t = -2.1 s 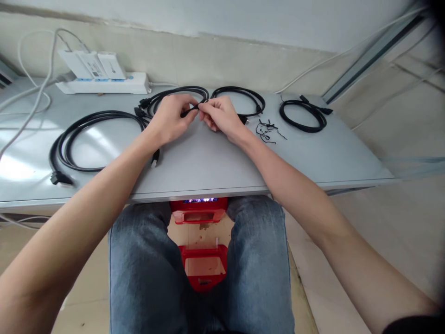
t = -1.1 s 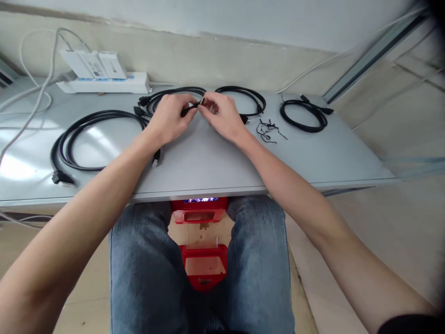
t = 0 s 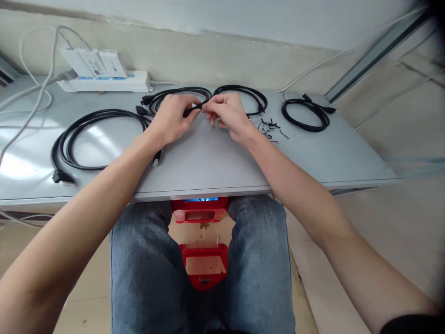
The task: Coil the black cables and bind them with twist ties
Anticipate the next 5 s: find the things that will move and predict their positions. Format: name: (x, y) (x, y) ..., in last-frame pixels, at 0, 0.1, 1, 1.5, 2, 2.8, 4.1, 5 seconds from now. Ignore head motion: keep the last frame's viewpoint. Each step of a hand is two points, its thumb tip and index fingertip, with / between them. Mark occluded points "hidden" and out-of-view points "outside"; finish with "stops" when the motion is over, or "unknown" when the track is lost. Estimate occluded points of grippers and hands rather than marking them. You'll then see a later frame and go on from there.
black twist tie: (201, 107) (203, 106) (200, 101) (200, 101) (200, 101) (199, 105) (207, 100) (203, 108)
right hand: (198, 108)/(209, 107) (198, 105)/(210, 106) (198, 103)/(202, 105) (197, 90)/(204, 107) (195, 91)/(206, 107) (189, 100)/(210, 109) (198, 83)/(213, 105) (198, 98)/(208, 102)

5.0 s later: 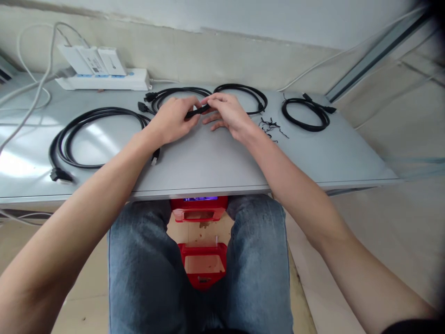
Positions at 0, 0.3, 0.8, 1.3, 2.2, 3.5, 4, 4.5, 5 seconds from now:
thin black coiled cable: (241, 98) (241, 98) (241, 98) (241, 95) (244, 90) (196, 69) (185, 82) (172, 87) (176, 79)
black twist tie: (202, 107) (204, 107) (205, 103) (194, 115) stops
left hand: (199, 119)/(202, 114) (199, 120)/(201, 115) (195, 113)/(195, 116) (184, 115)/(185, 115) (184, 115)/(185, 115) (162, 63)/(191, 78) (172, 69)/(160, 92) (145, 65)/(147, 92) (144, 76)/(144, 72)
right hand: (197, 97)/(207, 101) (193, 100)/(207, 102) (201, 96)/(202, 102) (224, 99)/(226, 87) (227, 95)/(226, 96) (186, 92)/(183, 93) (181, 114)/(175, 105) (190, 113)/(183, 113) (190, 111)/(186, 112)

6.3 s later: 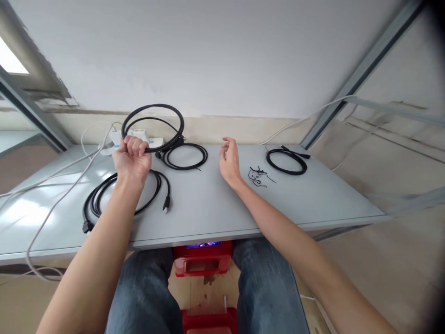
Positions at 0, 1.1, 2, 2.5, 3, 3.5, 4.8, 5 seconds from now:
thick black coiled cable: (184, 156) (184, 156) (184, 155) (181, 142) (184, 128) (196, 130) (184, 136) (190, 160)
thin black coiled cable: (153, 128) (198, 145) (229, 149) (223, 155) stops
black twist tie: (197, 169) (197, 169) (197, 169) (179, 158) (145, 139) (159, 141) hidden hidden
left hand: (121, 138)/(122, 149) (164, 141)/(165, 145) (191, 171)/(194, 166) (176, 149)/(177, 152) (163, 134)/(157, 152) (175, 140)/(172, 147) (176, 139)/(166, 160) (198, 163)/(182, 173)
right hand: (223, 151)/(222, 140) (212, 134)/(208, 141) (230, 147)/(239, 139) (227, 156)/(236, 144) (202, 146)/(215, 123) (219, 128)/(216, 142) (229, 136)/(231, 113) (259, 140)/(258, 124)

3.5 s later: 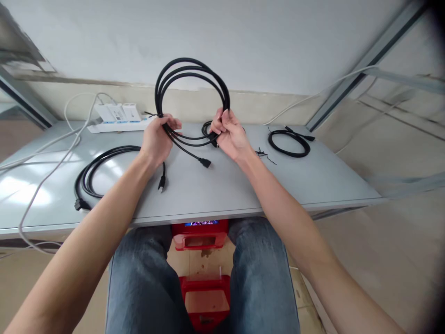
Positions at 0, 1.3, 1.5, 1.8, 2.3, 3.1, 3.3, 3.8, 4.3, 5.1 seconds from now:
thick black coiled cable: (192, 104) (179, 111) (187, 139) stops
black twist tie: hidden hidden hidden (257, 160) (263, 163) (200, 106) (202, 116) (192, 138) (186, 133) (184, 134)
left hand: (168, 114)/(165, 124) (169, 112)/(159, 137) (195, 141)/(177, 152) (203, 157)/(183, 160) (201, 156)/(182, 159) (198, 154)/(205, 142) (198, 154)/(206, 155) (203, 148)/(193, 160) (202, 143)/(190, 159) (198, 137)/(188, 158)
right hand: (218, 100)/(214, 118) (229, 110)/(232, 81) (262, 116)/(262, 97) (264, 163)/(264, 163) (269, 168)/(269, 170) (203, 116)/(204, 123) (207, 123)/(208, 128) (202, 138)/(200, 142) (199, 140)/(197, 142) (195, 142)/(193, 144)

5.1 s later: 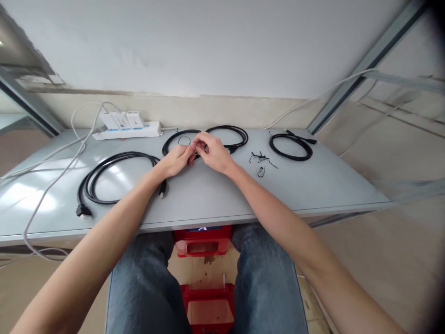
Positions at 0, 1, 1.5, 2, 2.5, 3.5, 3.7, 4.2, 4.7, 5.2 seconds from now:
thick black coiled cable: (185, 144) (184, 143) (185, 143) (185, 140) (187, 142) (187, 137) stops
black twist tie: (185, 139) (184, 138) (196, 127) (198, 137) (195, 152) (191, 146) (192, 145) (191, 146) (194, 142) (196, 139)
left hand: (199, 142)/(190, 163) (193, 145)/(187, 163) (197, 156)/(188, 160) (192, 153)/(186, 144) (191, 156)/(198, 152) (191, 147)/(194, 146) (193, 144)/(194, 147) (195, 143)/(196, 145) (195, 144)/(194, 134) (194, 144)/(199, 134)
right hand: (197, 147)/(194, 149) (191, 143)/(190, 146) (195, 130)/(203, 135) (201, 139)/(204, 141) (195, 153)/(196, 155) (188, 149)/(192, 150) (188, 146)/(190, 145) (181, 145)/(190, 153) (190, 138)/(194, 147) (198, 141)/(196, 147)

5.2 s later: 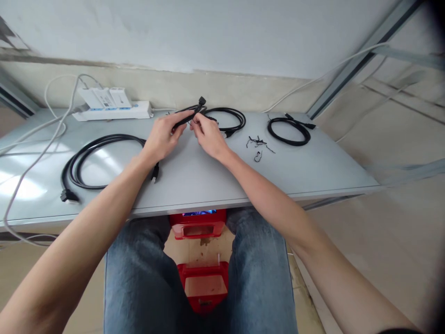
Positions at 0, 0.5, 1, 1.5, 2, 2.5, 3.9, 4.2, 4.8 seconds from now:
thick black coiled cable: (182, 116) (181, 117) (181, 119) (179, 122) stops
black twist tie: (191, 121) (190, 123) (186, 124) (186, 124) (186, 126) (185, 127) (187, 129) stops
left hand: (188, 126)/(193, 115) (187, 125)/(190, 121) (192, 131)/(190, 124) (191, 127)/(189, 135) (195, 129)/(187, 137) (193, 131)/(188, 138) (189, 135)/(190, 136) stops
right hand: (192, 123)/(190, 130) (190, 122)/(189, 128) (179, 119)/(189, 127) (178, 122)/(186, 122) (184, 125)/(191, 127) (182, 125)/(190, 128) (179, 126)/(191, 130) (188, 132)/(188, 130) (191, 129)/(192, 133)

